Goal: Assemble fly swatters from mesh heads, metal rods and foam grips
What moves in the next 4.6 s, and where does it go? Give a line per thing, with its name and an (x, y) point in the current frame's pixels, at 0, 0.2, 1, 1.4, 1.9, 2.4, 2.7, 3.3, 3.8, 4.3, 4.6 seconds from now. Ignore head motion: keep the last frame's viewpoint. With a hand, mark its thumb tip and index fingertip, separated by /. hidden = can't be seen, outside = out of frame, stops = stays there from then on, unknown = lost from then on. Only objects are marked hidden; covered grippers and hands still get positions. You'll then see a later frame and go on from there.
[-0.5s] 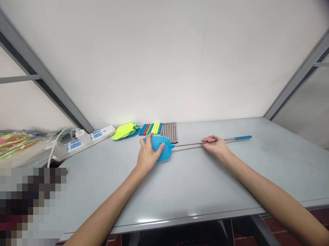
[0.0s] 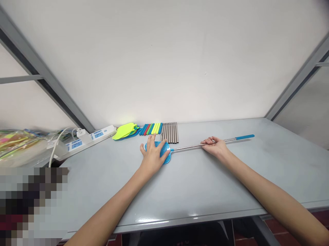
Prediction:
blue fly swatter with metal rod: (197, 146) (196, 147) (193, 148) (195, 150) (195, 152) (195, 151) (195, 150) (193, 149) (194, 151) (195, 154) (195, 156)
left hand: (169, 150)/(167, 141) (172, 153)/(173, 151) (171, 156)/(173, 159) (175, 159)/(174, 166) (174, 159)/(172, 167) (174, 158)/(171, 167) (173, 157)/(170, 165) (174, 157)/(173, 164) (176, 159)/(175, 165) (176, 163)/(175, 171) (176, 163)/(174, 173)

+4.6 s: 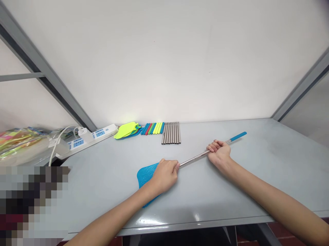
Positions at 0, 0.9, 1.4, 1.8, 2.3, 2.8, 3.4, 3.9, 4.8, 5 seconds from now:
blue fly swatter with metal rod: (197, 157) (197, 159) (197, 160) (195, 159) (194, 157) (193, 155) (190, 150) (188, 150) (196, 156) (196, 159)
left hand: (178, 164)/(176, 175) (179, 164)/(176, 175) (180, 164)/(178, 176) (181, 163)/(178, 175) (179, 159)/(177, 170) (181, 160)/(175, 170) (173, 157)/(172, 162) (174, 154)/(172, 159) (179, 160)/(175, 164) (178, 162)/(175, 166)
right hand: (216, 142)/(220, 144) (211, 147)/(215, 148) (208, 150)/(212, 151) (207, 148)/(210, 149) (206, 146)/(208, 147) (205, 145)/(207, 145) (195, 144)/(192, 146) (194, 142)/(190, 150) (187, 153)/(189, 172) (187, 157)/(189, 175)

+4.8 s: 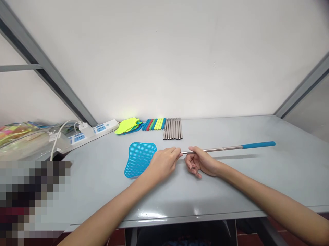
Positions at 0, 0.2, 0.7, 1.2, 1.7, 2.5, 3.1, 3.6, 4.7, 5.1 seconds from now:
blue fly swatter with metal rod: (198, 151) (198, 154) (200, 155) (194, 152) (195, 148) (195, 146) (194, 144) (195, 145) stops
left hand: (181, 155)/(177, 159) (180, 157)/(177, 160) (182, 161)/(183, 163) (184, 154)/(178, 159) (178, 152)/(172, 155) (174, 152)/(170, 156) stops
right hand: (189, 148)/(191, 166) (189, 151)/(192, 169) (189, 153)/(199, 173) (186, 151)/(195, 168) (189, 146)/(198, 157) (192, 143)/(202, 157) (197, 136)/(205, 151) (195, 139)/(201, 152) (196, 140)/(201, 152) (194, 145)/(201, 155)

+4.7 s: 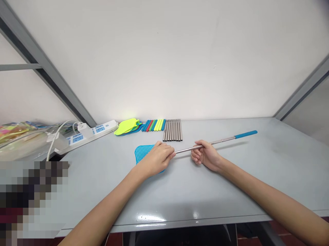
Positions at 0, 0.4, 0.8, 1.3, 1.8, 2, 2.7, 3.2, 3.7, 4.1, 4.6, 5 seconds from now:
blue fly swatter with metal rod: (196, 147) (196, 149) (196, 152) (198, 154) (199, 155) (200, 155) (203, 152) (200, 149) (201, 147) (201, 147) (197, 151) (197, 152)
left hand: (175, 154)/(170, 161) (175, 154)/(170, 160) (176, 156)/(172, 161) (179, 157)/(175, 162) (181, 159)/(180, 163) (182, 159)/(181, 162) (185, 159)/(178, 164) (195, 174)/(199, 174) (195, 179)/(198, 186) (198, 169)/(195, 165) (179, 157)/(181, 155) (165, 148)/(174, 157)
right hand: (197, 142)/(202, 154) (195, 147)/(201, 158) (194, 149)/(200, 160) (192, 152)/(197, 164) (191, 154)/(197, 166) (190, 155)/(199, 167) (187, 152)/(189, 166) (191, 148)/(190, 155) (193, 143)/(190, 153) (195, 142)/(183, 146) (191, 146)/(178, 152) (192, 145)/(188, 158)

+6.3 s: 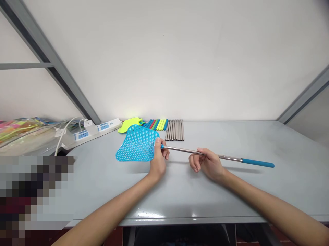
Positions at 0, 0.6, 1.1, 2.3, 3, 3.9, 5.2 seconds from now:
blue fly swatter with metal rod: (193, 152) (196, 160) (195, 158) (198, 150) (200, 147) (202, 152) (200, 153)
left hand: (159, 139)/(164, 148) (157, 145)/(165, 143) (159, 151)/(170, 147) (162, 141)/(168, 146) (166, 143)/(170, 147) (168, 143)/(171, 152) (177, 146)/(179, 155)
right hand: (197, 149)/(200, 171) (191, 155)/(189, 178) (192, 154)/(191, 179) (194, 146)/(193, 154) (199, 140)/(201, 152) (196, 147)/(200, 159) (195, 150)/(202, 163)

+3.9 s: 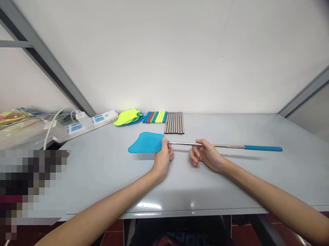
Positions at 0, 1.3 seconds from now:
left hand: (167, 136)/(170, 145) (177, 139)/(179, 148)

